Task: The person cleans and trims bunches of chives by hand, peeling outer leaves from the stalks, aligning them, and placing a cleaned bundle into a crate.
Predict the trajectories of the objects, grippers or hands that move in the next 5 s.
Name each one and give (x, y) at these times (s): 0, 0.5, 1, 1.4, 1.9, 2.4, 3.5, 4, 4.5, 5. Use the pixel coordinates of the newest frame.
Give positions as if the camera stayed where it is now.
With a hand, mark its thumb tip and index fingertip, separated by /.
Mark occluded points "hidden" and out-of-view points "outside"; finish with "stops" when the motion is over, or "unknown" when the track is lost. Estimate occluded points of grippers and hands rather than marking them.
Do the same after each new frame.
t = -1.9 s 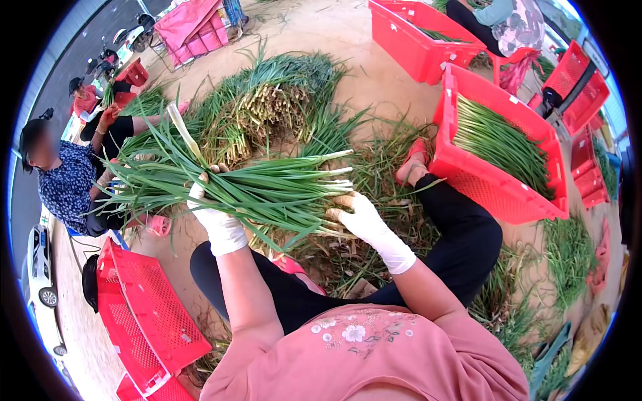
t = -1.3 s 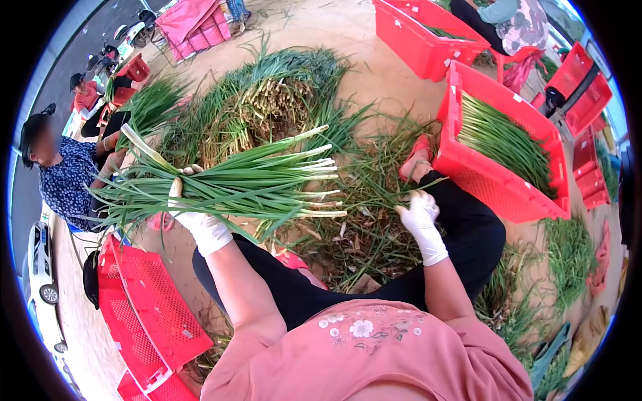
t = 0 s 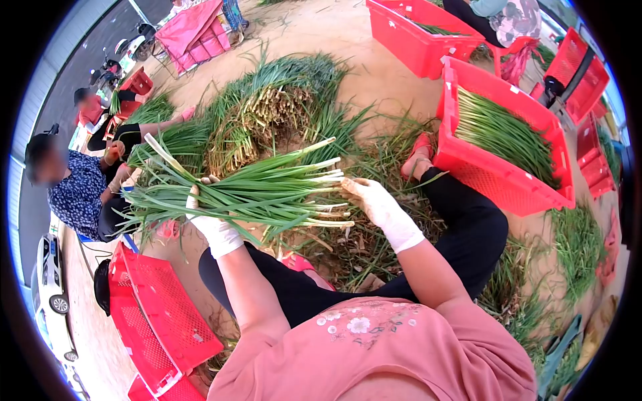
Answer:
bunch of green chives: (239, 193) (238, 195) (254, 185) (248, 190) (248, 185) (249, 185) (250, 184) (253, 181) (247, 185) (251, 181)
left hand: (192, 188)/(198, 184) (191, 186)/(199, 183) (215, 180)/(220, 179) (230, 187)/(226, 178) (234, 179)/(233, 170) (231, 187)/(230, 177) (249, 184)/(239, 170) (247, 181)/(236, 168) (235, 186)/(225, 177) (245, 183)/(233, 171)
right hand: (346, 183)/(342, 184) (445, 166)/(441, 165) (343, 191)/(339, 181) (415, 177)/(416, 184) (353, 191)/(338, 174) (361, 236)/(366, 217) (329, 208)/(333, 198) (379, 201)/(383, 198) (309, 211)/(311, 212) (357, 241)/(355, 237)

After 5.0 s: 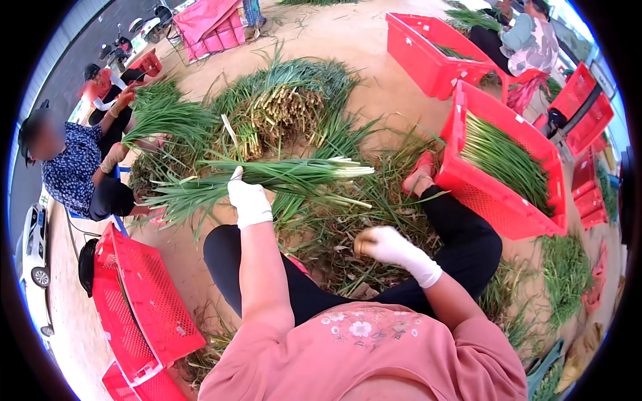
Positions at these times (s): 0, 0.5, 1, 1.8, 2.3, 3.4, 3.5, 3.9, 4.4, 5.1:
bunch of green chives: (259, 177) (267, 180) (302, 127) (373, 179) (349, 195) (344, 199) (342, 197) (341, 197) (336, 194) (325, 190)
left hand: (253, 178)/(241, 165) (259, 178)/(250, 162) (322, 130)/(313, 121) (369, 243)/(367, 235) (359, 248)/(363, 244) (348, 252)/(350, 242) (345, 252)/(346, 243) (341, 252)/(343, 244) (341, 252)/(342, 242) (328, 242)/(330, 231)
right hand: (360, 248)/(358, 244) (361, 232)/(358, 235) (342, 204)/(375, 155) (382, 168)/(363, 172) (356, 220)/(349, 226) (464, 142)/(463, 141) (479, 141)/(477, 142) (463, 101)/(462, 98) (346, 221)/(345, 220) (397, 217)/(400, 218)

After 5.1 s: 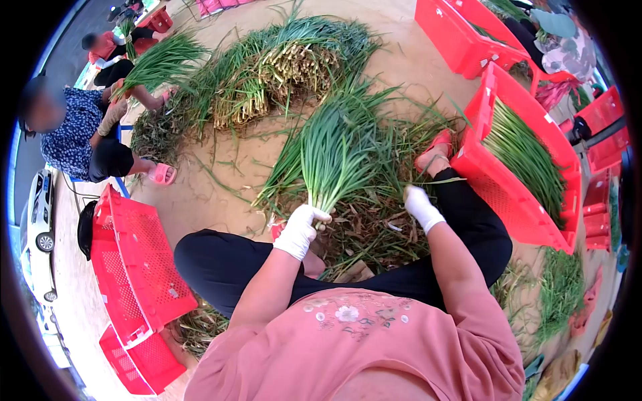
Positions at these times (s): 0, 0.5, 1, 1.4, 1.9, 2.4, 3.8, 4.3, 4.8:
bunch of green chives: (329, 160) (327, 158) (335, 166) (335, 164) (334, 166) (339, 170) (336, 165) stops
left hand: (326, 217)/(330, 205) (336, 217)/(337, 208) (339, 223)/(341, 212) (339, 220)/(342, 210) (341, 221)/(342, 211) (342, 224)/(345, 214) (350, 221)/(351, 214) (342, 207)/(348, 206) (335, 204)/(340, 204)
right hand: (405, 197)/(407, 199) (332, 198)/(338, 187) (389, 165)/(389, 168) (417, 211)/(424, 206) (341, 196)/(340, 201) (343, 219)/(343, 217) (352, 206)/(357, 204) (349, 213)/(348, 209) (419, 194)/(423, 191)

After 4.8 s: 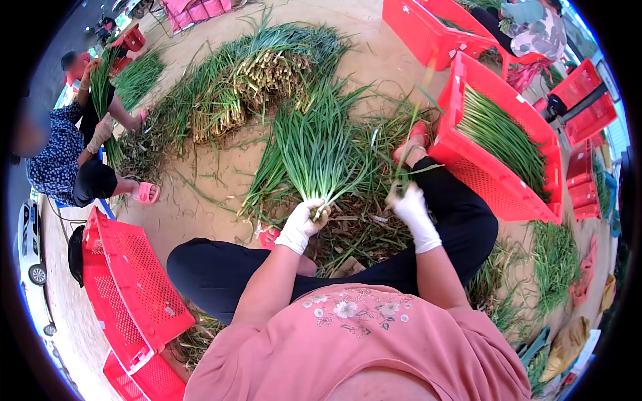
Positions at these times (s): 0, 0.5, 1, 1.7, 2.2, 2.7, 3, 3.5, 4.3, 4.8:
bunch of green chives: (317, 160) (312, 151) (335, 174) (330, 172) (332, 171) (333, 170) (336, 168) (346, 170) (362, 163) (368, 165)
left hand: (320, 201)/(325, 201) (321, 212)/(319, 196) (335, 215)/(339, 214) (332, 215)/(337, 212) (336, 217)/(338, 211) (340, 228)/(338, 216) (340, 228)/(333, 215) (339, 230)/(331, 220) (346, 187)/(342, 184) (352, 214)/(342, 208)
right hand: (401, 182)/(404, 179) (326, 195)/(313, 189) (335, 204)/(326, 210) (341, 192)/(342, 194) (352, 202)/(354, 200) (338, 211)/(341, 209) (337, 200)/(340, 194) (356, 190)/(349, 202) (350, 185)/(348, 180) (361, 181)/(354, 182)

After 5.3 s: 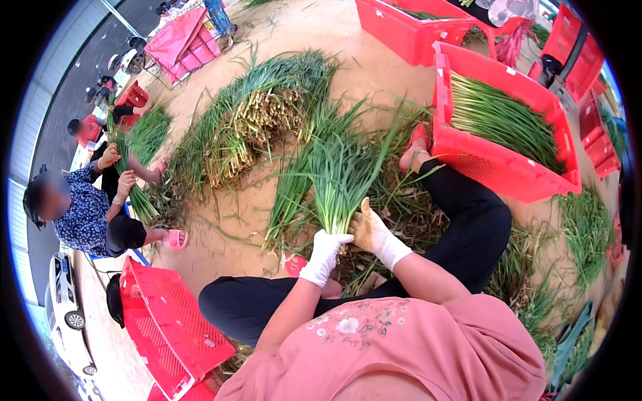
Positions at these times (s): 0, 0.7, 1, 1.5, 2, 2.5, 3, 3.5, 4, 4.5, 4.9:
bunch of green chives: (339, 192) (350, 191) (336, 183) (251, 177) (250, 142) (302, 153) (307, 149) (310, 132) (304, 137) (288, 181) (278, 186)
left hand: (352, 238)/(350, 229) (353, 245)/(351, 236) (339, 251)/(338, 242) (228, 262)/(229, 243) (234, 230)/(234, 214) (284, 238)/(285, 219) (292, 222)/(291, 210) (314, 204)/(312, 192) (304, 226)/(300, 207) (296, 210)/(301, 206) (296, 221)/(295, 216)
right hand: (366, 200)/(341, 208) (342, 219)/(332, 222) (330, 225)/(318, 218) (429, 140)/(422, 137) (387, 208)/(390, 202) (479, 124)/(485, 124) (477, 132)/(477, 130) (416, 229)/(413, 214) (334, 146)/(336, 127) (327, 225)/(328, 222) (366, 222)/(382, 193)

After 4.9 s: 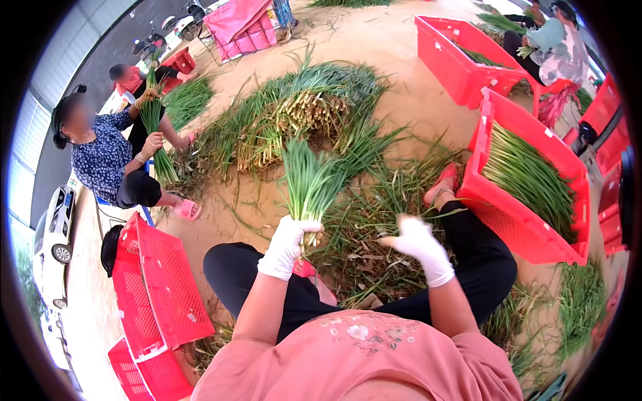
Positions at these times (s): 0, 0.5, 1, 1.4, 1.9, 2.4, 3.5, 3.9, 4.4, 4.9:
bunch of green chives: (311, 188) (357, 189) (368, 196) (352, 171) (331, 173) (270, 160) (259, 192) (262, 194) (240, 202) (244, 205)
left hand: (319, 226)/(319, 222) (349, 247)/(352, 235) (346, 267)/(344, 238) (350, 213)/(345, 190) (346, 203)/(328, 180) (274, 148)/(266, 146) (248, 177)/(247, 176) (255, 180)/(256, 177) (225, 189)/(226, 185) (225, 192)/(228, 188)
right hand: (383, 244)/(404, 221) (347, 236)/(348, 244) (386, 208)/(356, 203) (344, 205)/(340, 190) (326, 204)/(323, 187) (361, 195)/(367, 174) (347, 205)/(343, 197) (352, 212)/(347, 204) (417, 202)/(420, 202) (340, 197)/(342, 193)

